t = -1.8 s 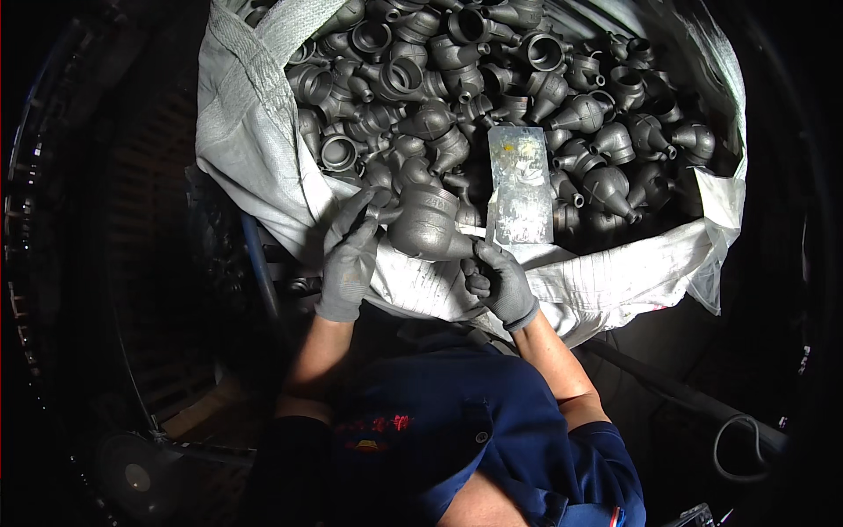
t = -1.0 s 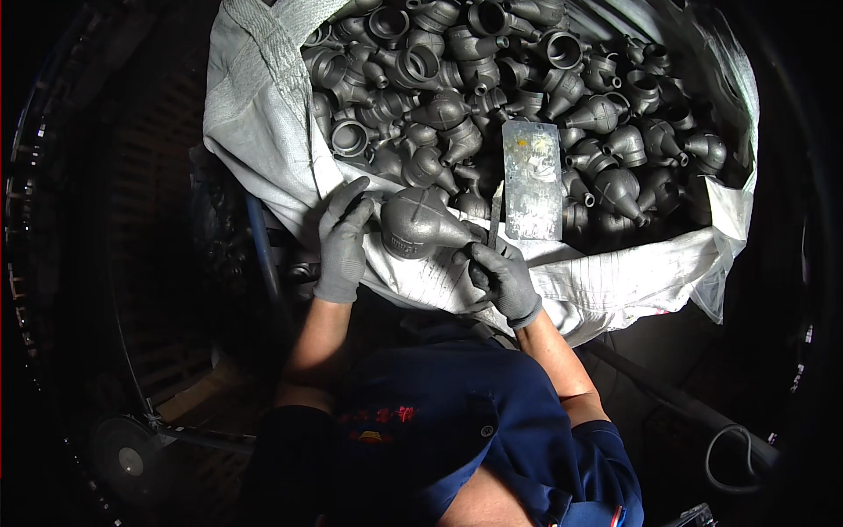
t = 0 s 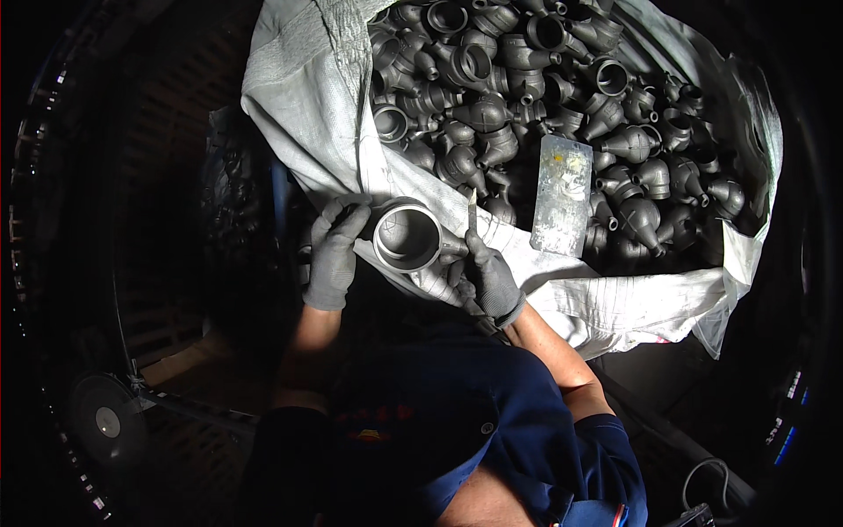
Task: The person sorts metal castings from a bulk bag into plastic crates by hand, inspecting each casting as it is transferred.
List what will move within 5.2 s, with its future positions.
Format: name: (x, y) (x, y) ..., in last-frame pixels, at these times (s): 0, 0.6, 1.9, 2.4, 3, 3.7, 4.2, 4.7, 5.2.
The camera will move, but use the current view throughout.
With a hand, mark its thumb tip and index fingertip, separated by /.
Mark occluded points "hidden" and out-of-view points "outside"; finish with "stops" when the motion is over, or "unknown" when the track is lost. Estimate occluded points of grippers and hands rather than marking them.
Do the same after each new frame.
grey metal casting with two spouts: (410, 236) (373, 238) hidden hidden hidden hidden hidden hidden hidden
grey metal casting with two spouts: (470, 65) (470, 65) (468, 71) (474, 142) (460, 185) (466, 206) (459, 215) (445, 218) (426, 226)
thin metal putty blade: (473, 216) (427, 209) (516, 240) (557, 175) (540, 201) (531, 210) (535, 216) (526, 214) (496, 207)
left hand: (363, 208)/(368, 198) (315, 225)/(314, 214) (448, 56)/(444, 47) (428, 114)/(432, 104) (406, 163)/(413, 153) (411, 200)/(419, 164) (405, 190)/(412, 167) (396, 178)/(402, 170) (384, 190)/(389, 184)
right hand: (471, 234)/(450, 264) (433, 224)/(416, 251) (508, 250)/(492, 252) (538, 189)/(530, 168) (523, 215)/(506, 201) (519, 233)/(501, 243) (518, 235)/(498, 243) (503, 239)/(492, 241) (489, 224)/(466, 253)

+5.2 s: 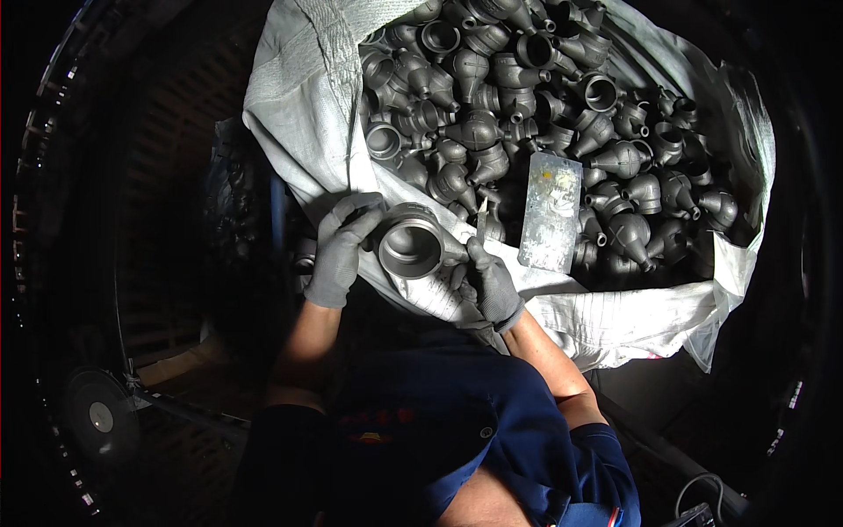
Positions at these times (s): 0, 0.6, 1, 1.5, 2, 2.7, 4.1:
grey metal casting with two spouts: (411, 242) (231, 237) hidden hidden hidden hidden hidden
grey metal casting with two spouts: hidden hidden hidden (428, 100) (461, 148) (483, 250) (466, 219)
thin metal putty blade: (481, 224) (481, 244) (480, 247) (478, 247) (540, 197) (559, 192) (538, 243)
left hand: (371, 207)/(376, 201) (223, 245)/(220, 235) (309, 131)/(311, 114) (412, 82)/(423, 84) (449, 180)/(454, 179) (440, 251)/(445, 215) (431, 207)/(429, 173)
right hand: (473, 241)/(451, 268) (471, 257)/(455, 260) (470, 261)/(460, 270) (469, 260)/(458, 268) (520, 207)/(505, 201) (532, 215)/(527, 227) (507, 266)/(499, 246)

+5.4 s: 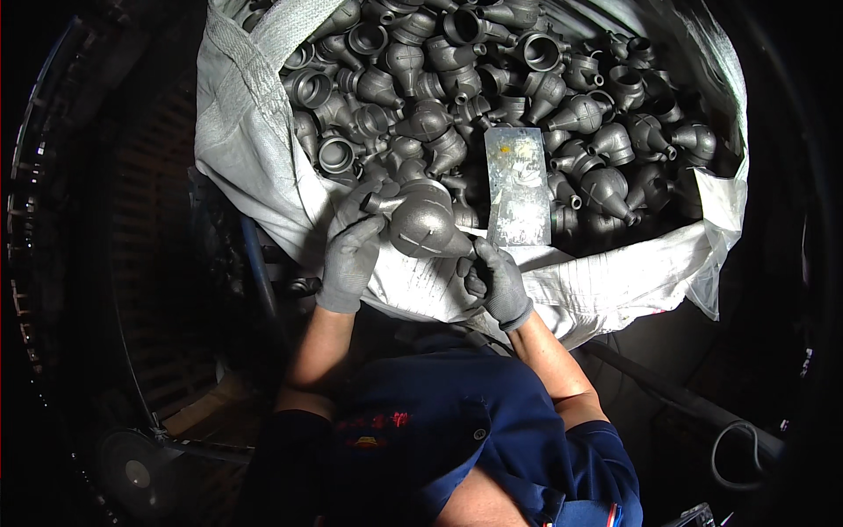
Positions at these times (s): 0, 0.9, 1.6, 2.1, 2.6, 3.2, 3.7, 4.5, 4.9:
grey metal casting with two spouts: (423, 221) (419, 226) (410, 240) (276, 260) (210, 270) hidden hidden hidden hidden
grey metal casting with two spouts: (314, 92) (314, 92) (314, 92) (314, 92) (314, 92) (314, 92) (315, 89) (427, 183) (418, 212)
thin metal putty blade: (472, 232) (497, 220) (492, 220) (440, 233) (454, 245) (459, 244) (462, 237) (499, 193) (491, 216)
left hand: (379, 221)/(382, 179) (373, 221)/(373, 192) (372, 220)/(376, 204) (235, 269)/(233, 256) (193, 267)/(189, 256) (347, 169)/(343, 156) (311, 98)/(276, 98) (398, 197)/(400, 169) (368, 200)/(378, 175)
right hand: (483, 238)/(465, 258) (483, 236)/(464, 252) (473, 240)/(459, 253) (434, 253)/(414, 259) (448, 265)/(439, 267) (452, 261)/(444, 267) (454, 252)/(449, 265) (474, 211)/(466, 195) (474, 236)/(464, 248)

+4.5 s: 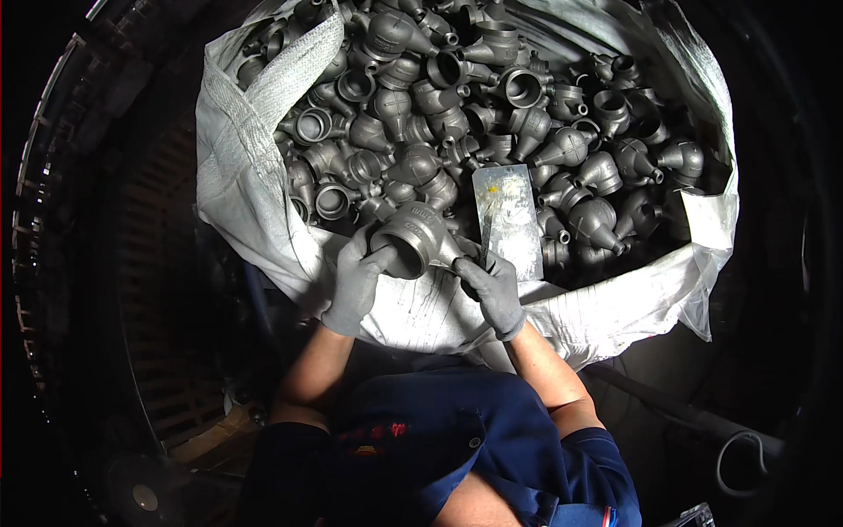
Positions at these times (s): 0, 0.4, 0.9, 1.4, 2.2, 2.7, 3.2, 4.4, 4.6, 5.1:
grey metal casting with two spouts: (412, 240) (405, 269) (403, 281) (400, 292) (407, 322) (395, 317) (364, 313) (349, 451) (341, 494) outside
thin metal putty blade: (485, 240) (478, 263) (486, 273) (476, 279) (436, 267) (459, 242) (439, 247) (426, 411) (410, 448) outside
left hand: (388, 249)/(390, 222) (362, 252)/(370, 227) (364, 273)/(365, 247) (360, 285)/(359, 259) (361, 301)/(390, 280) (349, 291)/(376, 277) (324, 289)/(358, 276) (330, 430)/(357, 403) (330, 473)/(343, 445) outside/(317, 526)
right hand: (461, 260)/(455, 243) (462, 283)/(454, 294) (464, 293)/(450, 283) (457, 307)/(442, 295) (425, 297)/(425, 280) (438, 271)/(425, 282) (424, 274)/(401, 282) (378, 434)/(362, 429) (379, 468)/(371, 467) outside

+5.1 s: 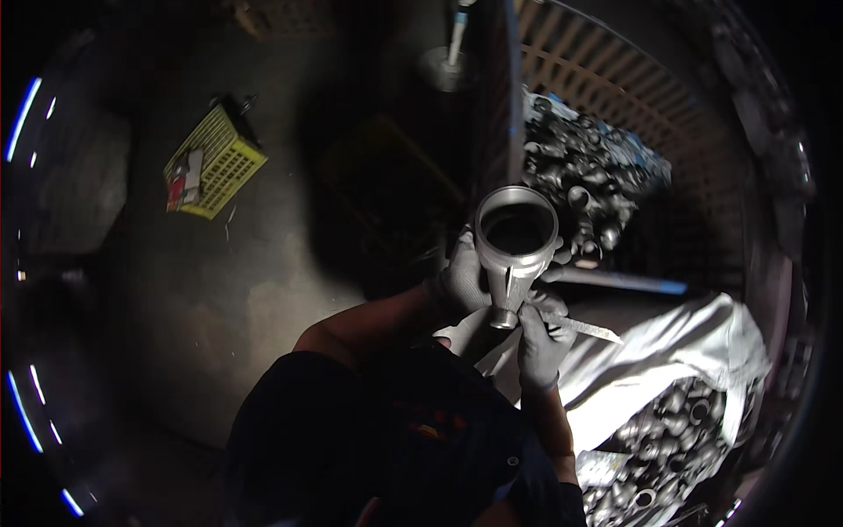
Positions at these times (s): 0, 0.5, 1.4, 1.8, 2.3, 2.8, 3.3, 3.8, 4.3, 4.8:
grey metal casting with two spouts: (515, 240) (319, 213) (284, 159) (264, 128) hidden hidden hidden hidden hidden hidden
thin metal putty blade: (580, 327) (580, 234) (583, 223) (568, 229) (588, 351) (587, 448) (577, 456) (561, 442) (576, 451) (591, 475)
left hand: (483, 217)/(533, 229) (314, 216)/(336, 210) (271, 181)/(280, 171) (343, 199)/(350, 196) (430, 178)/(438, 167) (628, 381)/(635, 375) (665, 418)/(670, 416) (657, 449)/(664, 445) (666, 489)/(678, 489) (669, 489)/(671, 491)
right hand: (534, 309)/(536, 302) (549, 233)/(547, 223) (546, 233)/(555, 229) (542, 237)/(544, 230) (537, 287)/(535, 272) (577, 447)/(582, 433) (571, 452)/(574, 443) (559, 437)/(561, 430) (575, 446)/(570, 441) (595, 469)/(597, 461)

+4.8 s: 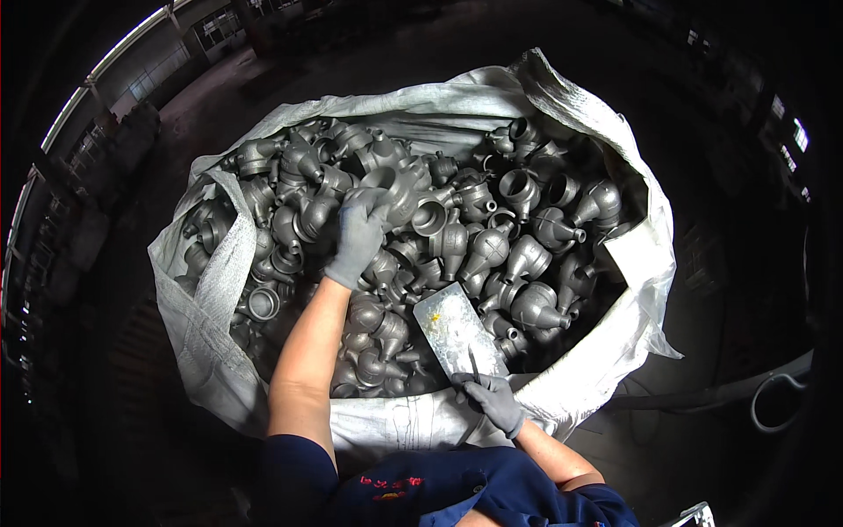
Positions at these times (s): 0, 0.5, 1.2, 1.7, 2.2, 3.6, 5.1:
grey metal casting with two spouts: (389, 194) (391, 381) (387, 425) (385, 426) (374, 413) (375, 418) (268, 459)
thin metal putty blade: (474, 368) (437, 335) (432, 382) (425, 387) (432, 386) (433, 389) (443, 393)
left hand: (389, 209)/(387, 195) (383, 418)/(388, 401) (340, 442)/(325, 400) (338, 444)/(320, 405) (329, 434)/(319, 404) (324, 430)/(330, 412) (249, 466)/(259, 439)
right hand: (466, 384)/(455, 377) (432, 360)/(413, 363) (423, 409)/(404, 405) (418, 417)/(402, 417) (420, 423)/(403, 400) (413, 420)/(402, 401) (431, 410)/(418, 416)

